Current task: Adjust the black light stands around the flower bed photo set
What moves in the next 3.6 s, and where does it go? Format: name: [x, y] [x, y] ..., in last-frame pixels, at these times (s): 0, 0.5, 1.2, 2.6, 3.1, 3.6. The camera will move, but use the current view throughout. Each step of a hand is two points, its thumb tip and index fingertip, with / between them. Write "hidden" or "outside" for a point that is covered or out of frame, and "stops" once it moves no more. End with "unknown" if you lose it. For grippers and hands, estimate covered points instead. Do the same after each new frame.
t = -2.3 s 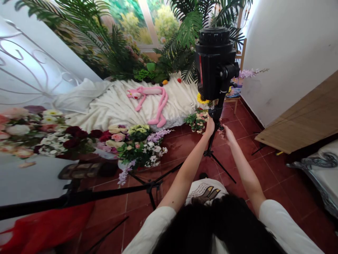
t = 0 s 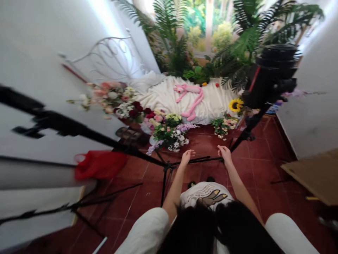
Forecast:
black light stand with dish reflector lamp: [114, 145] [114, 145] [106, 136] [102, 137] [103, 137] [106, 135]
left hand: [192, 149]/[194, 151] [110, 155]/[115, 154] [102, 142]/[122, 142] [100, 145]/[121, 144] stops
right hand: [218, 145]/[219, 149] [179, 156]/[184, 157] [159, 152]/[165, 155] [126, 141]/[129, 141] unknown

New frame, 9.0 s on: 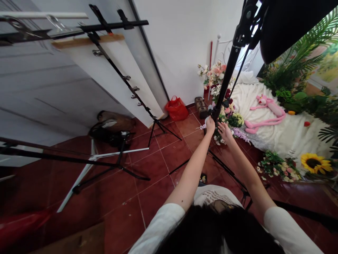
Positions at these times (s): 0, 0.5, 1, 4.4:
black light stand with cylindrical studio light: [312, 215] [312, 215] [312, 215] [329, 208]
black light stand with dish reflector lamp: [215, 113] [217, 117] [249, 143] [249, 143]
left hand: [210, 115]/[215, 119] [210, 128]/[212, 127] [246, 156]/[245, 161] unknown
right hand: [223, 120]/[221, 122] [240, 161]/[239, 160] [272, 181]/[268, 179] outside

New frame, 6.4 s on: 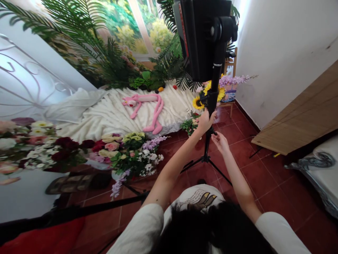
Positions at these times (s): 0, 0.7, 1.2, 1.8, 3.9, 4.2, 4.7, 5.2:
black light stand with cylindrical studio light: [211, 116] [211, 117] [210, 119] [210, 124] [144, 188] stops
black light stand with dish reflector lamp: [66, 213] [66, 213] [66, 213] [66, 213] outside outside outside outside
left hand: [215, 110]/[212, 110] [211, 117]/[213, 122] [211, 118]/[213, 123] [207, 133]/[207, 128] [34, 214]/[42, 208] [37, 213]/[45, 206] stops
right hand: [216, 131]/[217, 133] [214, 133]/[216, 135] [214, 131]/[218, 135] [215, 132]/[218, 135] [47, 205]/[54, 204] [47, 206]/[56, 204] [61, 203]/[53, 202] [50, 197]/[57, 196]

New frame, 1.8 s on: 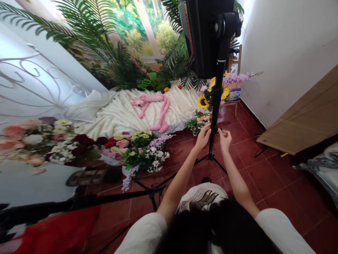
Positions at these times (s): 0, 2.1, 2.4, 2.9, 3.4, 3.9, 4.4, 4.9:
black light stand with cylindrical studio light: [214, 120] [158, 175] stops
black light stand with dish reflector lamp: [74, 202] outside outside [13, 221] [24, 215] [7, 224] outside outside
left hand: [211, 130]/[212, 125] [61, 198]/[66, 194] [62, 198]/[68, 193] [63, 198]/[68, 192] [64, 198]/[68, 192] [56, 204]/[62, 197] [51, 204]/[60, 199] outside/[15, 203]
right hand: [220, 129]/[222, 132] [70, 191]/[76, 191] [70, 193]/[77, 191] [81, 191]/[75, 190] [72, 185]/[78, 185] [85, 191]/[89, 185] [74, 199]/[67, 196] [78, 199]/[66, 196]

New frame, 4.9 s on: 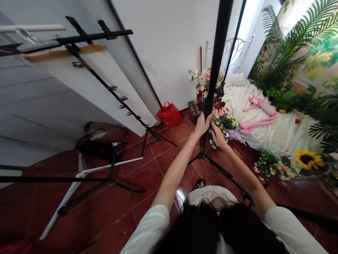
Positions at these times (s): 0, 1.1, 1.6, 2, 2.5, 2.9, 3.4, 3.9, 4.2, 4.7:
left hand: [211, 115]/[211, 113] [210, 113]/[210, 110] [205, 120]/[209, 124] [206, 119]/[209, 124] [206, 120]/[209, 125] [207, 121]/[209, 125] [211, 140]/[207, 133] [250, 172]/[249, 175] [300, 197]/[298, 200] outside
right hand: [211, 131]/[209, 123] [210, 120]/[211, 126] [209, 120]/[211, 128] unknown

